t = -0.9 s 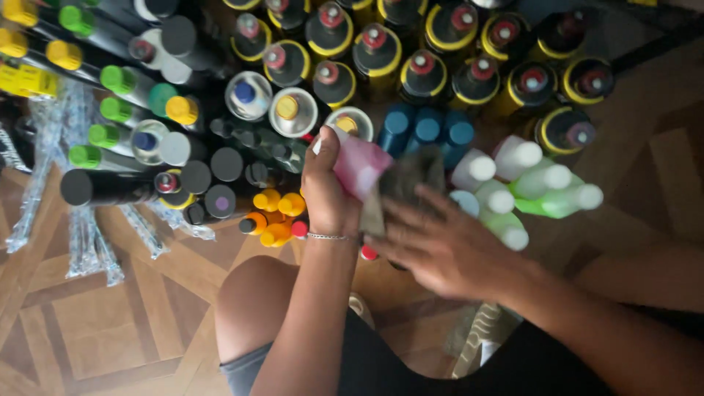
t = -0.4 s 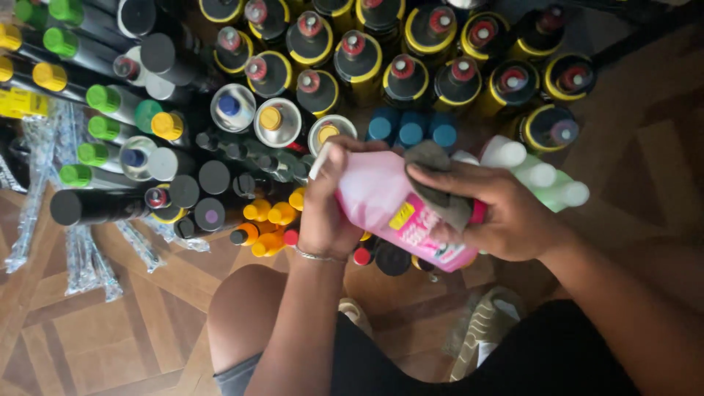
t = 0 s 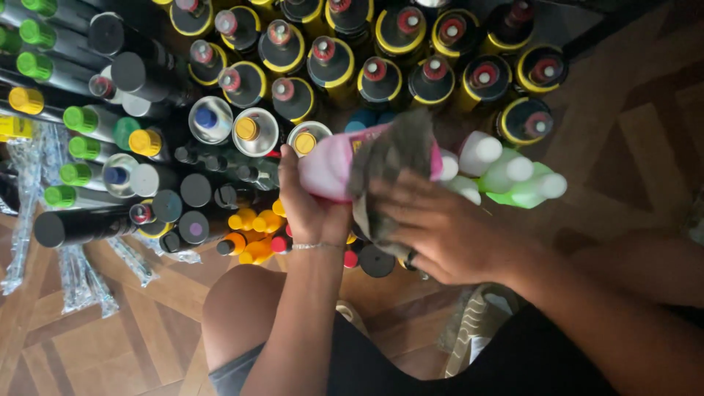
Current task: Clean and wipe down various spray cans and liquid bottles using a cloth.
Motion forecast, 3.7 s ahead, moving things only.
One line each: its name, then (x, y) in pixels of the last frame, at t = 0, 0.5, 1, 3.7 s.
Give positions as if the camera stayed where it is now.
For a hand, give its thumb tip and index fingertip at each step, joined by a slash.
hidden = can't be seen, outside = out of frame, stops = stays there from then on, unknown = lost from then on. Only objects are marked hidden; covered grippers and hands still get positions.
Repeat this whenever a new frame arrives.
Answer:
pink bottle with white cap: (357, 163) (430, 112) (465, 115) (418, 126)
dark olive cloth: (391, 171) (661, 57) (549, 135) hidden
left hand: (286, 147)/(319, 134) (419, 97)/(399, 84) (482, 130)/(465, 96) (472, 243)/(471, 230)
right hand: (412, 255)/(377, 227) (642, 67)/(654, 41) (528, 138)/(544, 109) unknown

